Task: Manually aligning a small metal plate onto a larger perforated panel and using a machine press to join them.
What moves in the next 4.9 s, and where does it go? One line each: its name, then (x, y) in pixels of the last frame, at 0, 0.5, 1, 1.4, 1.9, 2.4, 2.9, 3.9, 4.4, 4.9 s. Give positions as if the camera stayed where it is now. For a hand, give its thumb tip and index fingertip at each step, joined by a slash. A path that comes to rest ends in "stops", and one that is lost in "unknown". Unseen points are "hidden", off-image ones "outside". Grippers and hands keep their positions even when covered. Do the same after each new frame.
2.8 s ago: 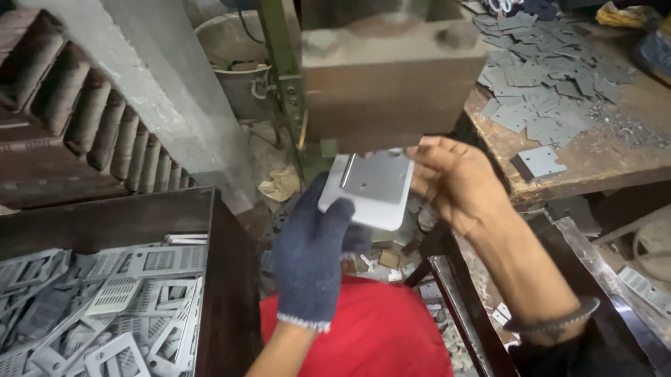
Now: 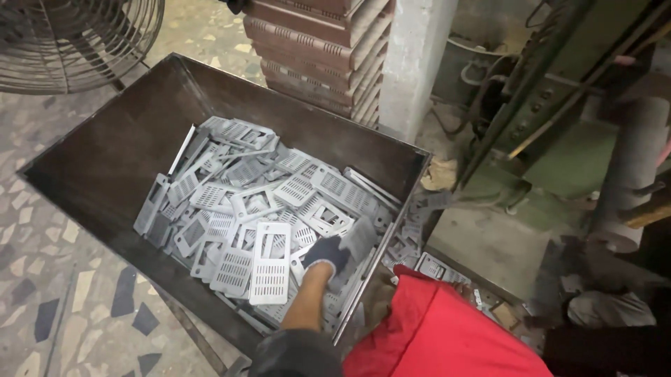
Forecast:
perforated metal panel with window: (354, 243) (314, 223) (394, 180) (508, 233) (559, 309) (577, 338) (589, 336) (605, 334) (619, 333) (609, 333)
left hand: (349, 255)/(335, 242) (308, 231)/(294, 228) (384, 171)/(387, 157) (484, 245)/(494, 234) (539, 327)/(550, 312) (556, 362)/(567, 363) (566, 360)/(576, 359) (576, 352)/(581, 347) (582, 349)/(589, 347) (594, 346)/(589, 336)

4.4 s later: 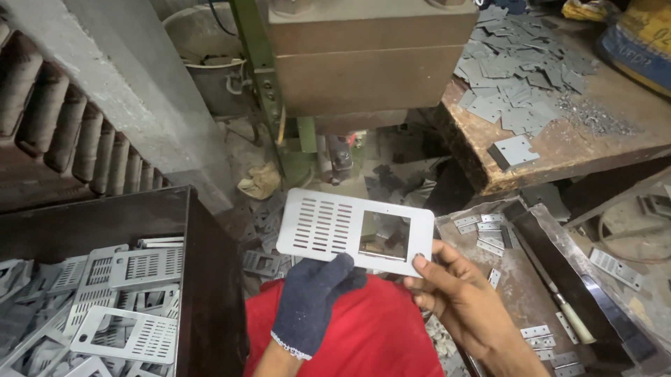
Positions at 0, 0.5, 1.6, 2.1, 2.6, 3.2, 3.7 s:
perforated metal panel with window: (355, 231) (350, 236) (345, 218) (307, 189) (309, 137) (287, 137) (319, 148)
small metal hinge: (382, 254) (377, 258) (380, 241) (348, 209) (355, 143) hidden hidden
left hand: (343, 260)/(351, 253) (345, 253)/(344, 247) (331, 248)/(339, 241) (292, 217)/(301, 210) (296, 136)/(304, 145) (300, 156)/(309, 144) (284, 175)/(286, 157)
right hand: (421, 260)/(415, 254) (416, 264)/(408, 248) (429, 246)/(418, 233) (405, 205)/(392, 199) (402, 140)/(399, 138) (402, 150)/(408, 150) (414, 147)/(410, 150)

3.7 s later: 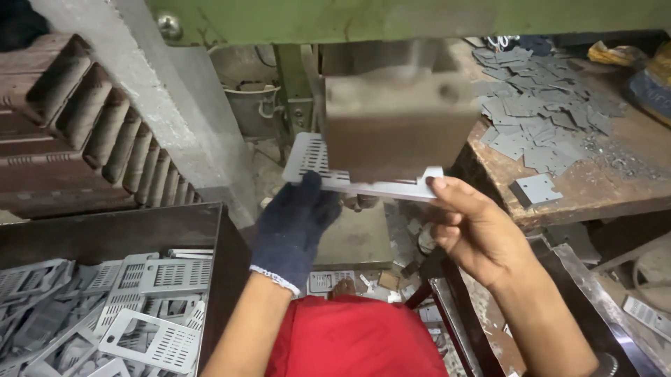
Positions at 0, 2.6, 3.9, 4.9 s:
perforated metal panel with window: (351, 178) hidden (398, 269) (410, 262)
small metal hinge: hidden hidden (373, 279) (384, 271)
small square metal plate: hidden (409, 254) (395, 293) (406, 286)
right hand: (441, 183)/(437, 185) (417, 280)/(438, 235) (427, 279)/(423, 268) (441, 273)/(436, 262)

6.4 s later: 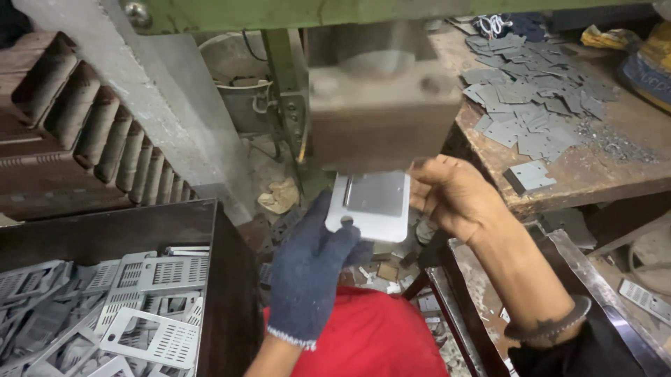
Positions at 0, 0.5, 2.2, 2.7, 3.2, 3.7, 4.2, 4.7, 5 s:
perforated metal panel with window: hidden hidden (173, 348) (185, 336) (174, 243) (307, 268) (309, 274) (336, 280) (354, 280)
left hand: (350, 231)/(342, 189) (353, 221)/(346, 184) (151, 316)/(147, 301) (173, 310)/(155, 313) (182, 285)/(179, 272) (301, 322)/(303, 294) (306, 295)/(316, 281) (330, 304)/(335, 293) (348, 315)/(356, 301)

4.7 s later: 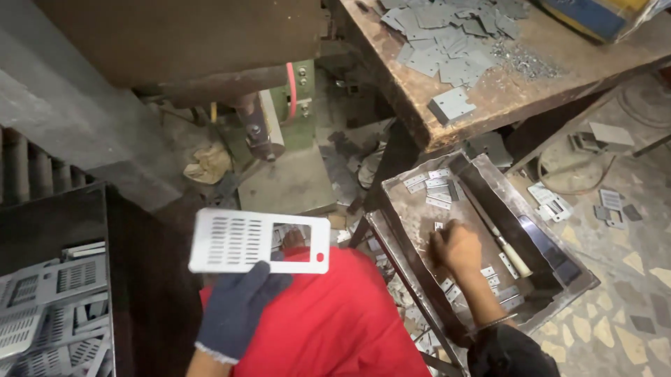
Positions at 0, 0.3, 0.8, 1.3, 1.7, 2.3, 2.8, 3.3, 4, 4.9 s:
perforated metal panel with window: (260, 243) (279, 239) (274, 228) (280, 229) (286, 226) (271, 216) (263, 208) (250, 213) (258, 205) (265, 204)
small metal hinge: (438, 228) (432, 224) (368, 215) (312, 230) (304, 243) (300, 228) (297, 224) (285, 225) (292, 216) (299, 213)
left hand: (259, 269)/(265, 255) (280, 275)/(286, 259) (285, 260)/(290, 246) (280, 258)/(288, 246) (283, 257)/(290, 248) (264, 246)/(270, 232) (256, 242)/(264, 224) (253, 234)/(252, 219) (249, 234)/(255, 224) (257, 236)/(267, 228)
right hand: (433, 234)/(447, 234) (436, 224)/(439, 220) (370, 215)/(370, 195) (330, 226)/(321, 206) (317, 248)/(303, 229) (346, 221)/(351, 203) (340, 231)/(330, 221) (328, 231)/(320, 217) (341, 220)/(330, 209) (346, 212)/(336, 200)

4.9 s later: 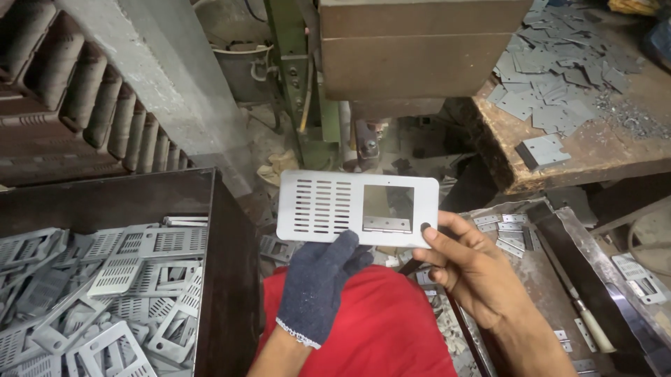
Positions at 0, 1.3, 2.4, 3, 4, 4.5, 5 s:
perforated metal panel with window: (358, 209) (348, 169) (351, 131) (354, 134) (321, 127) (346, 302) (360, 273)
small metal hinge: (386, 224) (383, 182) (391, 136) hidden hidden hidden hidden
small square metal plate: hidden hidden (560, 144) (560, 144) (560, 144) (555, 136) (492, 132)
left hand: (345, 237)/(353, 231) (331, 197)/(341, 188) (312, 150)/(297, 128) (310, 150)/(308, 132) (315, 166)/(312, 147) (285, 270)/(284, 248) unknown
right hand: (432, 233)/(423, 220) (449, 191)/(435, 183) (441, 139)/(436, 135) (453, 139)/(438, 134) (506, 159)/(513, 159) (535, 154)/(579, 133) (484, 160)/(524, 131)

